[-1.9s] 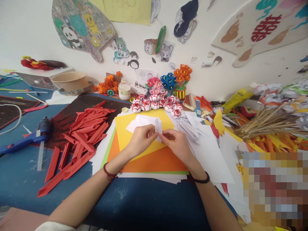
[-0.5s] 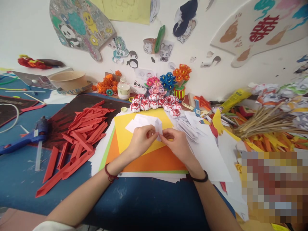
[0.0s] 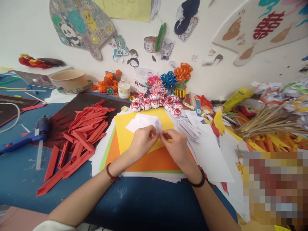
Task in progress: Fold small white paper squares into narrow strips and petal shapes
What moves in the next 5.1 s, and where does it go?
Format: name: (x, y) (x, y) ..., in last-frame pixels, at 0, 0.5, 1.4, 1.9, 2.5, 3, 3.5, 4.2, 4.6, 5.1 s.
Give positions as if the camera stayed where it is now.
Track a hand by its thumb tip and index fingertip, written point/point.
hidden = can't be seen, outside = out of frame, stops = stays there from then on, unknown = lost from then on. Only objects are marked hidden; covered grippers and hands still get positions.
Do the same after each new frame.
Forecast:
white paper folded into a narrow petal: (159, 128) (160, 126) (154, 130) (150, 129) (150, 129) (157, 132) (156, 134) (158, 139) (156, 136) (158, 135)
left hand: (156, 135)/(155, 137) (155, 133)/(155, 134) (156, 133)/(159, 132) (150, 129)/(152, 128) (152, 126)/(153, 128) (158, 134)/(157, 130) (155, 133)/(154, 133) (158, 140)/(150, 142) (154, 137)/(148, 137) (154, 136)/(148, 136)
right hand: (162, 135)/(160, 136) (160, 134)/(157, 136) (160, 136)/(160, 141) (155, 136)/(155, 140) (157, 135)/(155, 138) (165, 136)/(162, 137) (165, 136)/(162, 138) (162, 135)/(162, 138) (162, 135)/(161, 136) (165, 134)/(164, 138)

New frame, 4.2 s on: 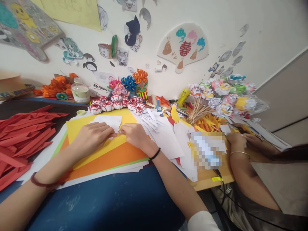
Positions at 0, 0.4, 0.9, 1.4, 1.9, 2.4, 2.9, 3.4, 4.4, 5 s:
white paper folded into a narrow petal: (117, 134) (116, 132) (117, 132) (117, 131) (118, 134) (117, 134) (116, 132) (118, 132) (120, 125) (118, 126)
left hand: (114, 134)/(108, 139) (112, 133)/(107, 135) (111, 131)/(107, 134) (114, 133)/(112, 132) (116, 134)/(112, 135) (115, 134)/(113, 136) (107, 132)/(108, 136) (108, 133)/(106, 137) (110, 132)/(109, 133) (108, 131)/(110, 131)
right hand: (122, 131)/(122, 134) (122, 130)/(122, 132) (125, 130)/(124, 133) (122, 131)/(121, 132) (123, 131)/(126, 135) (117, 134)/(120, 136) (120, 132)/(122, 134) (121, 132)/(125, 134) (128, 123)/(123, 120) (122, 124)/(122, 122)

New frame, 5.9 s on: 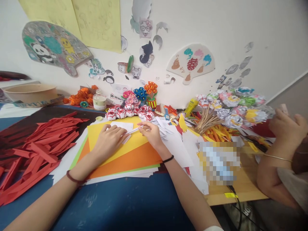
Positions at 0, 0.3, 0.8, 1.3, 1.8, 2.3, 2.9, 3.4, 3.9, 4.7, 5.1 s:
white paper folded into a narrow petal: (133, 132) (135, 130) (160, 115) hidden hidden hidden hidden hidden hidden hidden hidden
small white paper square folded into a strip: (123, 126) (123, 126) (123, 126) (123, 126) (123, 126) (123, 126) (122, 130) (120, 127) (127, 129) (132, 127) (132, 127)
left hand: (128, 135)/(125, 135) (127, 134)/(126, 131) (120, 129)/(123, 129) (119, 129)/(122, 130) (117, 129)/(121, 128) (121, 138)/(124, 130) (115, 133)/(119, 129) (116, 121)/(116, 123) (122, 125)/(122, 125) (126, 134)/(130, 128) (128, 134)/(130, 131)
right hand: (139, 127)/(138, 125) (144, 127)/(142, 126) (164, 117)/(162, 113) (149, 134)/(152, 133) (152, 126)/(153, 125) (156, 128)/(146, 123) (145, 133)/(137, 131) (129, 123)/(129, 125) (129, 126)/(129, 132) (132, 126)/(130, 134) (133, 126)/(131, 133)

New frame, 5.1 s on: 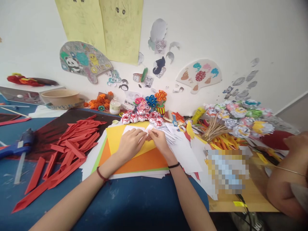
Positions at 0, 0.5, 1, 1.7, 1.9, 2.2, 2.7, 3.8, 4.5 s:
small white paper square folded into a strip: (148, 131) (140, 140) (141, 139) (141, 141) (142, 143) (142, 145) (145, 144) (150, 136) (150, 134)
left hand: (145, 137)/(147, 135) (142, 132)/(142, 133) (143, 131)/(141, 135) (143, 131)/(140, 137) (142, 130)/(141, 136) (142, 131)/(140, 138) (145, 135)/(139, 143) (148, 139)/(145, 146) (147, 137)/(144, 145)
right hand: (150, 130)/(146, 137) (142, 136)/(142, 142) (144, 134)/(143, 137) (145, 133)/(143, 140) (145, 134)/(145, 142) (145, 135)/(146, 142) (146, 135)/(146, 139) (154, 128)/(153, 132) (156, 127)/(155, 133)

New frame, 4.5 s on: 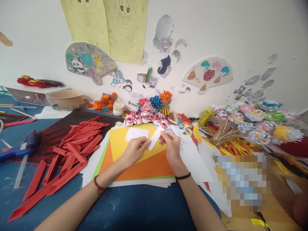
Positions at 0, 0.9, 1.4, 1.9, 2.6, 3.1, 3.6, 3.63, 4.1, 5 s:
small white paper square folded into a strip: (155, 138) (144, 129) (144, 129) (146, 131) (151, 143) (148, 146) (161, 136) (162, 136) (155, 140) (154, 140)
left hand: (151, 141)/(148, 150) (144, 135)/(143, 135) (143, 135)/(143, 135) (145, 135)/(144, 136) (151, 143)/(145, 150) (149, 142)/(146, 147) (146, 144)/(146, 148) (146, 143)/(146, 147) (149, 141)/(147, 144) (149, 141)/(147, 143)
right hand: (161, 131)/(160, 136) (150, 141)/(153, 127) (151, 140)/(154, 127) (151, 137)/(150, 132) (152, 136)/(150, 139) (152, 137)/(152, 142) (166, 129)/(164, 130) (167, 129)/(165, 130) (160, 132)/(157, 134) (160, 132)/(157, 134)

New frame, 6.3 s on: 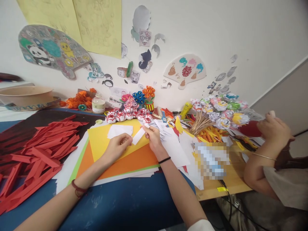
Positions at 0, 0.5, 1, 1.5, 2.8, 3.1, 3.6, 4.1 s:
small white paper square folded into a strip: (139, 135) (137, 137) (129, 144) (138, 136) (130, 140) (129, 145) (130, 144) (128, 138)
left hand: (133, 139)/(132, 143) (131, 138)/(131, 141) (130, 138)/(129, 144) (130, 141)/(130, 146) (126, 135)/(128, 137) (126, 135)/(126, 136) (125, 136)/(128, 134) (126, 132)/(125, 133)
right hand: (144, 126)/(141, 127) (140, 128)/(140, 132) (133, 133)/(135, 139) (141, 127)/(143, 132) (131, 135)/(129, 136) (129, 137)/(127, 136) (128, 136)/(128, 140) (128, 136)/(129, 141)

